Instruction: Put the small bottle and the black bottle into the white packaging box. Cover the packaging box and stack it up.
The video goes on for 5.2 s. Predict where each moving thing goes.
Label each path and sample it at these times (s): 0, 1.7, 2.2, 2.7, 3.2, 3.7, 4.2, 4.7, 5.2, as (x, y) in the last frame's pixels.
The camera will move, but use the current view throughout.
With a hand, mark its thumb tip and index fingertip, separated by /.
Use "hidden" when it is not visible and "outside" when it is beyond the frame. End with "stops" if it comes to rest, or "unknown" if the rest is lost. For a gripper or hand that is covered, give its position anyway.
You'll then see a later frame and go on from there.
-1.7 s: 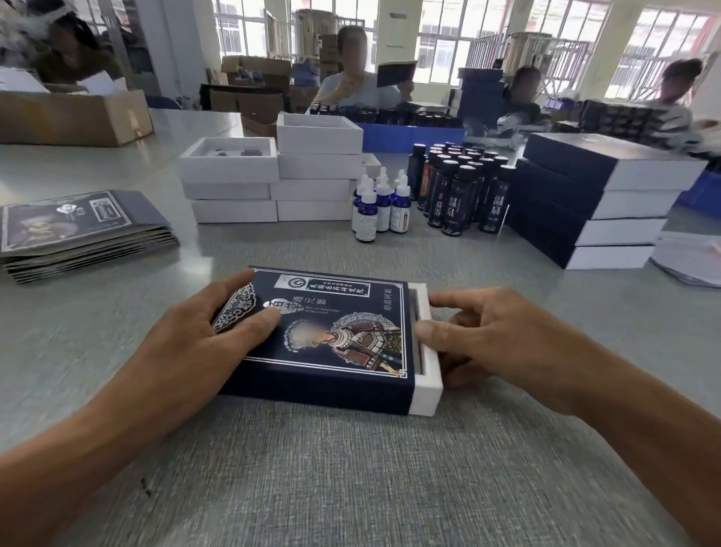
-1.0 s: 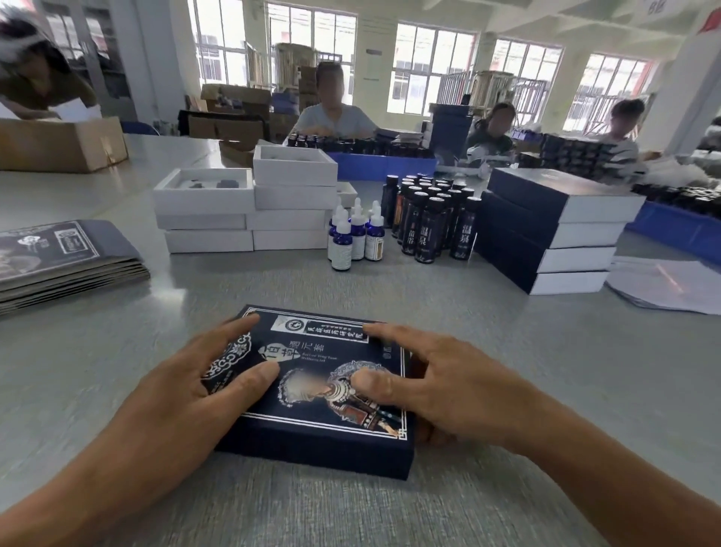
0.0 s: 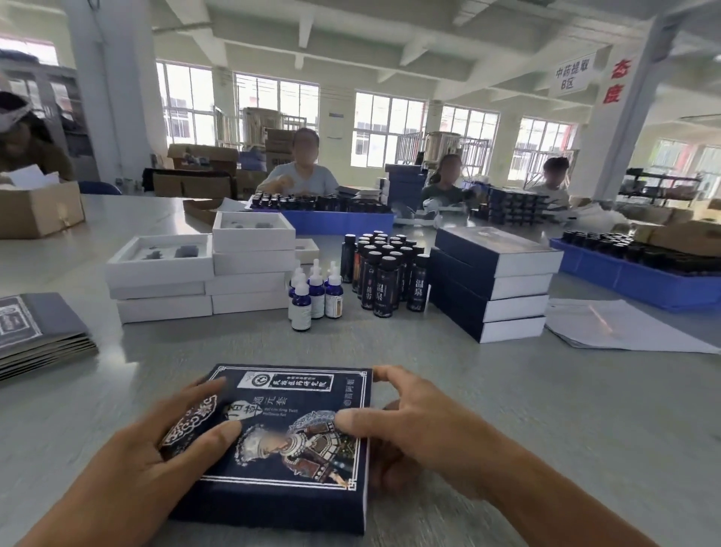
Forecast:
navy printed box with white inner tray: (276, 440) hidden (495, 226) stops
small blue dropper bottle: (301, 308) (301, 308) (301, 308) (301, 308) (322, 309) (346, 330) (349, 332) (358, 327) (372, 317)
white packaging tray: (254, 230) (254, 230) (254, 230) (254, 230) (254, 230) (254, 230) (257, 228) (235, 244) (266, 405)

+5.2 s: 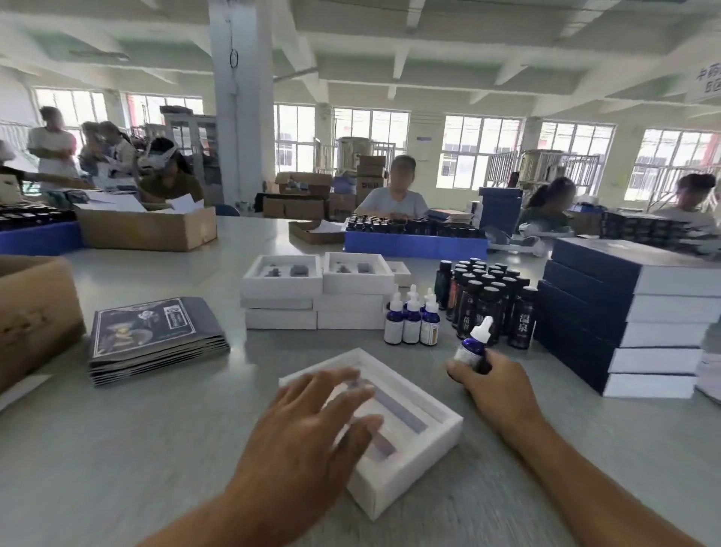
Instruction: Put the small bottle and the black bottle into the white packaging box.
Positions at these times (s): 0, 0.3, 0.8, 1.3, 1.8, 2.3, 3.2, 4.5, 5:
small blue dropper bottle: (472, 350) (395, 350) (356, 430) (360, 440) (403, 461) stops
white packaging tray: (372, 426) (373, 419) (366, 424) (354, 428) (412, 440) (412, 426) (412, 431) (406, 448) (402, 433)
tall black bottle: (523, 318) (523, 318) (523, 318) (523, 318) (523, 318) (521, 315) (524, 318) (418, 423) (432, 423)
left hand: (376, 417)/(376, 392) (320, 388)/(330, 373) (320, 392)/(330, 379) (352, 430)/(367, 400) (397, 438)/(412, 429) (394, 433)/(403, 429) (397, 432)/(408, 448) (396, 446)/(407, 419) unknown
right hand: (447, 362)/(456, 367) (367, 386)/(391, 365) (350, 430)/(348, 403) (351, 432)/(357, 436) (513, 351)/(527, 342) (520, 336)/(539, 334) (512, 337)/(528, 337) (410, 440)/(406, 398) unknown

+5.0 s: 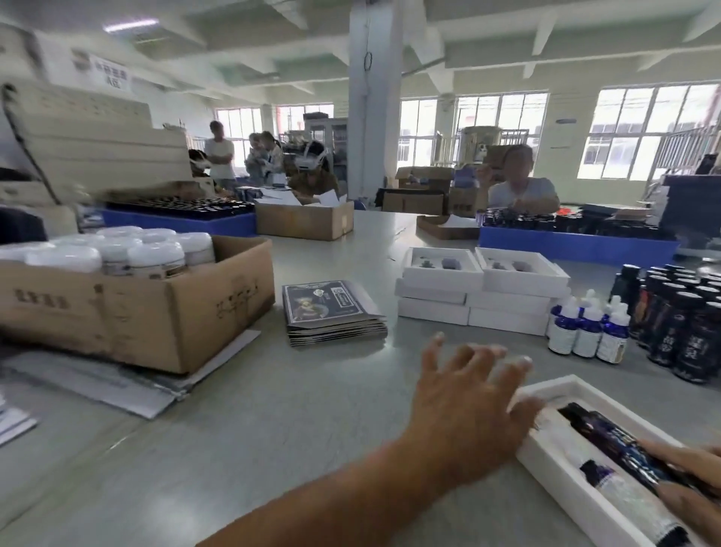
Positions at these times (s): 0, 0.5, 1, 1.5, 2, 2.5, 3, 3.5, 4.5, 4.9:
small blue dropper bottle: (625, 496) (625, 496) (625, 496) outside outside outside outside outside outside outside
white packaging tray: (614, 468) (614, 468) (680, 495) (699, 516) (701, 515) (711, 519) (720, 521) outside outside outside
tall black bottle: (671, 460) (679, 464) (686, 468) outside outside outside outside outside outside outside
navy printed box sleeve: (329, 301) (359, 326) (444, 397) (458, 413) (482, 396) (499, 406) (505, 402) (468, 410) (483, 422) (492, 428)

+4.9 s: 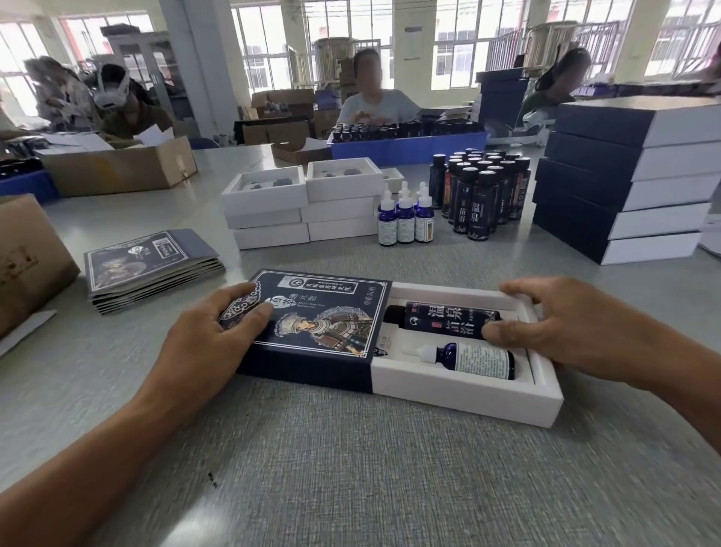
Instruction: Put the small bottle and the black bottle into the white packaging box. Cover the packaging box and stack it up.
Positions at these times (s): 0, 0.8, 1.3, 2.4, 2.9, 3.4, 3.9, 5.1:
small blue dropper bottle: (475, 360) (452, 357) hidden hidden hidden hidden hidden hidden
white packaging tray: (460, 352) (467, 350) (434, 347) hidden hidden hidden (701, 82) (701, 82)
navy printed box sleeve: (310, 325) (346, 329) (346, 331) hidden hidden hidden (645, 79) (645, 79)
left hand: (268, 303)/(259, 278) (299, 314)/(293, 277) (301, 318)/(295, 282) unknown
right hand: (479, 330)/(490, 283) (484, 320)/(489, 323) (442, 340)/(435, 313) unknown

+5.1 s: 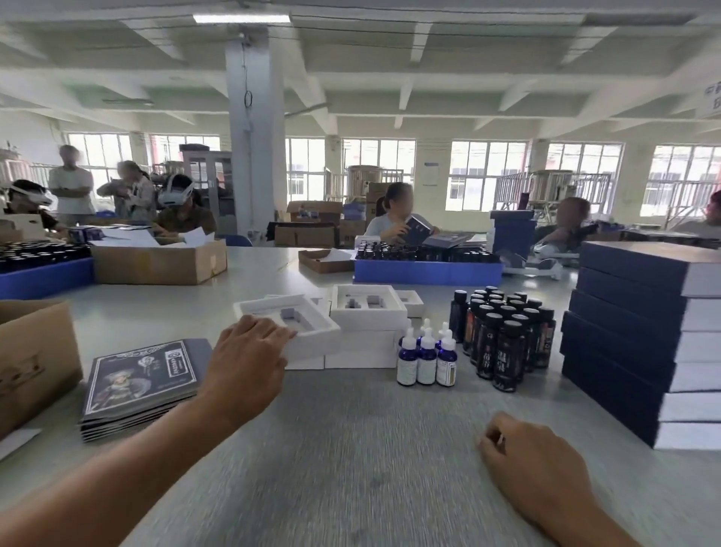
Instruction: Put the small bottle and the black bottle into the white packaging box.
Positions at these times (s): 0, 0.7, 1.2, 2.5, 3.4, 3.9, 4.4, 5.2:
white packaging tray: (287, 325) (354, 501) (366, 497) (395, 513) (379, 519) (387, 517) (395, 515) (396, 518)
small blue dropper bottle: (446, 363) (446, 363) (446, 360) outside outside stops
tall black bottle: (508, 356) (508, 356) (508, 356) (508, 356) (508, 356) (507, 352) (507, 364) (395, 489)
left hand: (286, 361)/(291, 328) (324, 481)/(337, 463) (323, 478)/(340, 504) (317, 496)/(340, 462) outside unknown
right hand: (476, 426)/(486, 442) (475, 425)/(480, 430) (434, 377)/(458, 359) outside/(368, 518) (468, 423)/(468, 428) (482, 366)/(518, 375) (496, 380)/(501, 388) (396, 512)/(386, 455)

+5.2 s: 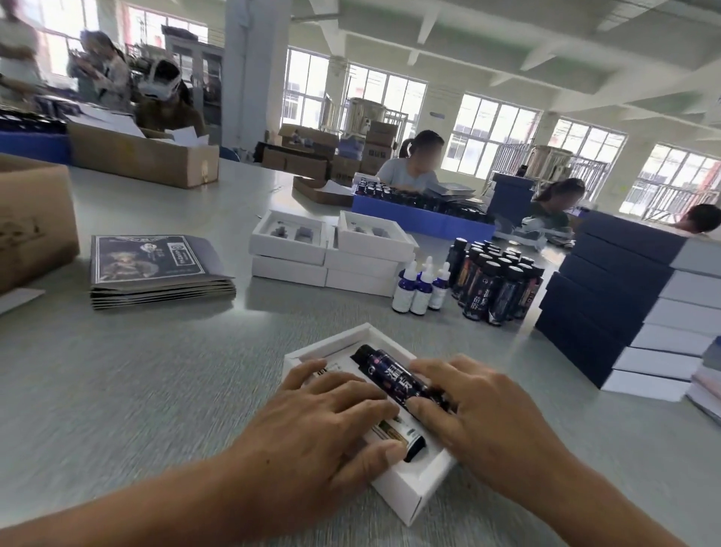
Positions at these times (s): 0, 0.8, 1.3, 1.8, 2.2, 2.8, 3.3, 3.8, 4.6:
white packaging tray: (377, 415) (399, 414) (413, 402) (433, 416) (460, 435) (459, 432) (456, 431) (455, 428) (452, 439)
small blue dropper bottle: (400, 436) (400, 436) (400, 436) (449, 445) (481, 451) (480, 450) (479, 450) (478, 449) (470, 459)
tall black bottle: (400, 381) (395, 387) (425, 394) (453, 400) (474, 405) (469, 403) (466, 403) (468, 403) (456, 409)
navy printed box sleeve: (158, 258) (158, 258) (222, 303) (270, 336) (299, 356) (291, 334) (280, 328) (264, 334) (274, 346)

